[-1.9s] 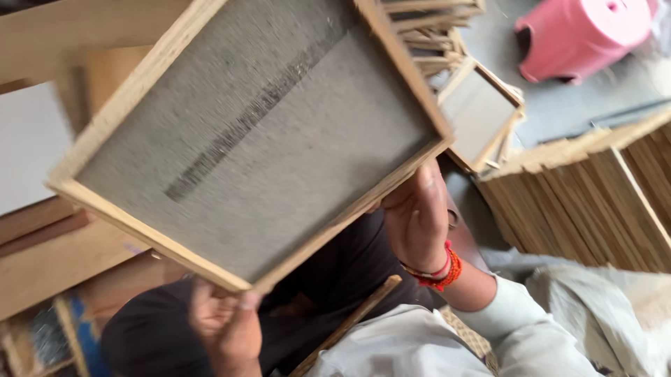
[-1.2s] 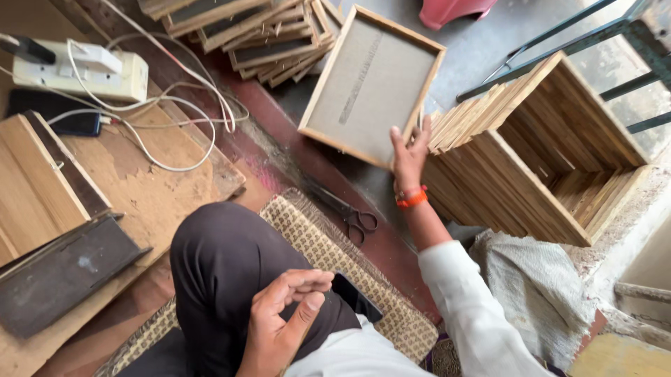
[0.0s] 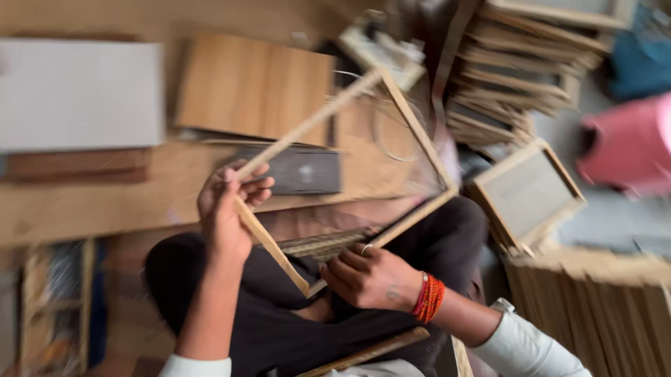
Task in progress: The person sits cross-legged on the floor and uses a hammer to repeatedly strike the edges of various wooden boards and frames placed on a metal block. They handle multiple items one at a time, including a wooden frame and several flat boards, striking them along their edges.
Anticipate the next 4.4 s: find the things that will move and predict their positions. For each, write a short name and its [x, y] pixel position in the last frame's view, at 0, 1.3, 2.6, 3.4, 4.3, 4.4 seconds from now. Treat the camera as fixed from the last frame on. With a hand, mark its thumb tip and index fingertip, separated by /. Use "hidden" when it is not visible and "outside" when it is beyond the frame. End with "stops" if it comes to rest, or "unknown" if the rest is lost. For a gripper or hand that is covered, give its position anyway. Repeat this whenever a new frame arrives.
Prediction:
open rectangular wooden frame: [344, 180] [306, 192] [270, 136] [271, 127] stops
left hand: [229, 171]/[243, 162] [189, 153]/[208, 153] [220, 180]/[202, 167] [81, 254]/[33, 244] outside outside
right hand: [341, 282]/[323, 262] [373, 107]/[365, 121] [340, 178]/[338, 147] [344, 167]/[353, 135] [341, 166]/[345, 150] [342, 166]/[343, 150]

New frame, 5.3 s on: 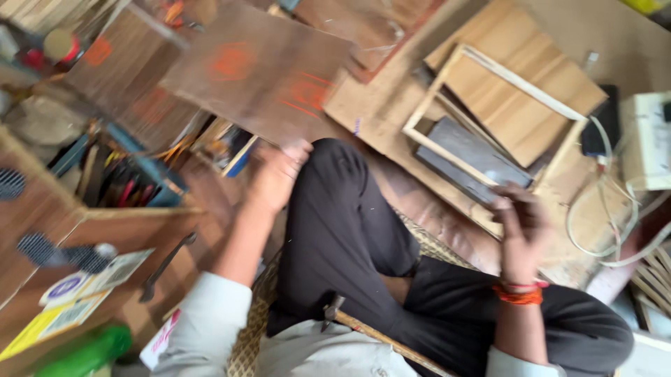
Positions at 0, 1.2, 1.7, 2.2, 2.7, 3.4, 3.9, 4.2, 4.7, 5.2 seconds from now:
brown laminate board with orange CE stamp: [259, 73] [506, 123] [487, 110] [483, 108] [473, 101] [475, 110] [475, 110] [468, 114] [458, 123] [456, 120]
hammer with wooden handle: [388, 341] [388, 341] [388, 341] [388, 341] [388, 341] [375, 341] [443, 295] [538, 271] [504, 234] [511, 239]
left hand: [295, 151]/[295, 138] [403, 138]/[411, 118] [387, 126]/[392, 108] [392, 126]/[399, 112] [257, 110]/[260, 102] [265, 107]/[266, 104] [373, 112]/[380, 105] [495, 174]/[508, 172] [497, 189]/[500, 180] [493, 190]/[496, 182]
right hand: [500, 201]/[505, 188] [516, 208]/[518, 200] [503, 204]/[505, 191] [504, 198]/[508, 191] [513, 198]/[514, 188] [420, 376]/[412, 343] [466, 354]/[481, 335] [512, 338]/[558, 314] [512, 298]/[534, 270] [512, 305]/[531, 279]

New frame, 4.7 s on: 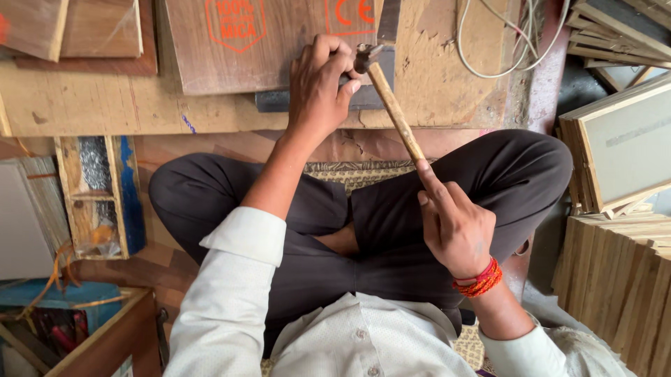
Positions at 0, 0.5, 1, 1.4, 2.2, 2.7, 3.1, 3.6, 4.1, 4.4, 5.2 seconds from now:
brown laminate board with orange CE stamp: [273, 37] [273, 33] [275, 46] [275, 33] [319, 2] outside outside outside outside outside [308, 5]
hammer with wooden handle: [398, 120] [410, 119] [448, 144] [399, 128] [392, 107] [363, 106] [357, 112] [346, 111] [351, 109] [344, 107] [390, 92]
left hand: [358, 83]/[349, 74] [359, 84]/[351, 77] [338, 77]/[351, 53] [338, 76]/[354, 50] [250, 88]/[239, 83] [106, 132]/[102, 126] [114, 175]/[110, 159] [101, 171]/[101, 168] [232, 80]/[230, 81] [271, 82]/[262, 77] [249, 83]/[241, 54]
right hand: [424, 193]/[423, 158] [429, 199]/[428, 166] [432, 208]/[439, 196] [411, 206]/[407, 170] [386, 183]/[391, 147] [366, 179]/[354, 140] [359, 180]/[353, 146] [359, 182]/[353, 141] [367, 179]/[359, 142] [361, 180]/[355, 146] [364, 179]/[378, 152]

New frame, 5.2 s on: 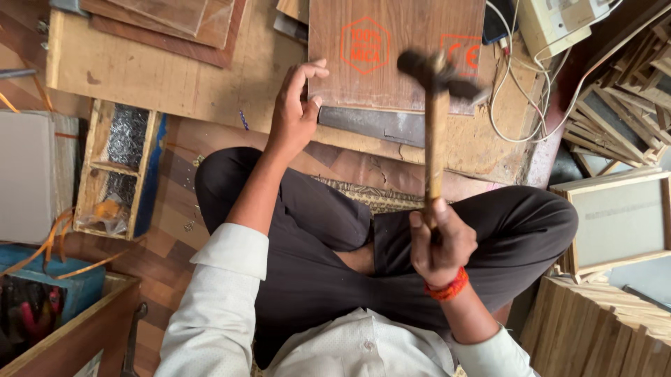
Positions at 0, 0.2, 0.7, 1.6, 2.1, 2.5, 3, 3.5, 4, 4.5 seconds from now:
brown laminate board with orange CE stamp: [395, 50] [395, 46] [393, 51] [393, 51] [390, 53] [387, 55] [385, 59] [385, 52] [382, 46] [401, 48]
hammer with wooden handle: [435, 136] [372, 138] [393, 158] [485, 168] [424, 168] [416, 156] [449, 158] [411, 158] [454, 182] [476, 176]
left hand: [316, 99]/[322, 74] [315, 98]/[323, 73] [286, 108]/[292, 78] [134, 119]/[126, 115] [376, 109]/[374, 107] [373, 111]/[369, 107] [360, 104]/[376, 88] [360, 106]/[382, 69] [397, 111]/[405, 85] [378, 147]/[408, 120]
right hand: [421, 203]/[446, 182] [399, 204]/[399, 177] [408, 215]/[416, 187] [477, 228]/[495, 198] [428, 229]/[441, 200] [423, 224]/[432, 193] [438, 222]/[452, 201] [421, 228]/[428, 197] [443, 243]/[465, 214] [451, 236]/[477, 208]

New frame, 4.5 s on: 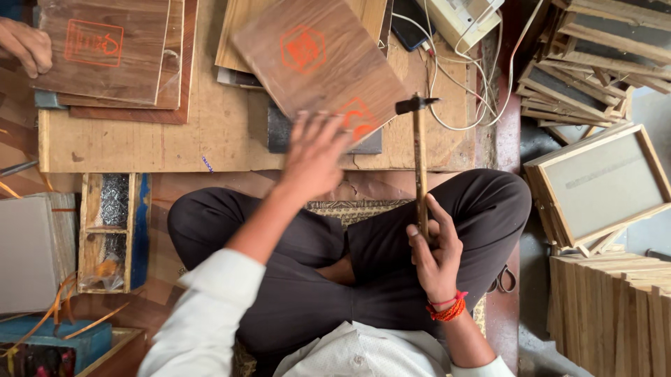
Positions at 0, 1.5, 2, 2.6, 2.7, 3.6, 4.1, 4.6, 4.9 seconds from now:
brown laminate board with orange CE stamp: [320, 71] [319, 84] [317, 88] [298, 92] [297, 93] [299, 91] [299, 97] [268, 97] [252, 98]
hammer with wooden handle: [420, 168] [402, 170] [420, 166] [401, 164] [395, 162] [398, 163] [410, 168] [411, 158] [351, 148]
left hand: [329, 162]/[349, 131] [236, 133]/[237, 120] [371, 118]/[367, 117] [352, 129]/[348, 127] [353, 130]/[350, 128] [350, 137]/[355, 94] [353, 136]/[356, 93] [308, 143]/[313, 123] [294, 139]/[286, 129]
right hand: [412, 229]/[430, 197] [409, 228]/[415, 197] [416, 217]/[428, 185] [412, 223]/[418, 192] [409, 225]/[412, 195] [409, 228]/[412, 203] [413, 231]/[417, 210] [419, 192]/[429, 171] [375, 145]/[377, 135]

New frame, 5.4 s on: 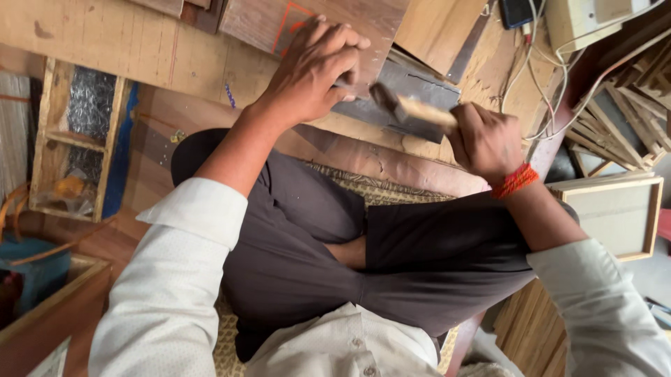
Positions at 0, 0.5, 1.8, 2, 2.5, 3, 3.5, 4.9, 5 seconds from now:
open rectangular wooden frame: hidden hidden hidden hidden hidden hidden hidden [367, 127] [375, 157]
brown laminate board with orange CE stamp: [315, 29] [312, 37] [318, 1] [318, 1] [326, 9] [358, 47] [358, 47] [378, 53] [381, 107]
hammer with wooden handle: [425, 112] [421, 89] [375, 306] stops
left hand: [353, 94]/[351, 75] [353, 91]/[382, 30] [134, 140]/[120, 127] [173, 186]/[156, 165] [175, 191]/[168, 180] [151, 194]/[150, 189] [162, 180]/[163, 166] [354, 124]/[347, 112] [362, 159]/[354, 139]
right hand: [441, 121]/[457, 118] [440, 120]/[461, 118] [371, 239]/[372, 222] [340, 129]/[351, 67] [353, 112]/[346, 112] [386, 189]/[391, 173] [395, 234]/[395, 219] [481, 244]/[482, 234] [536, 275]/[538, 266]

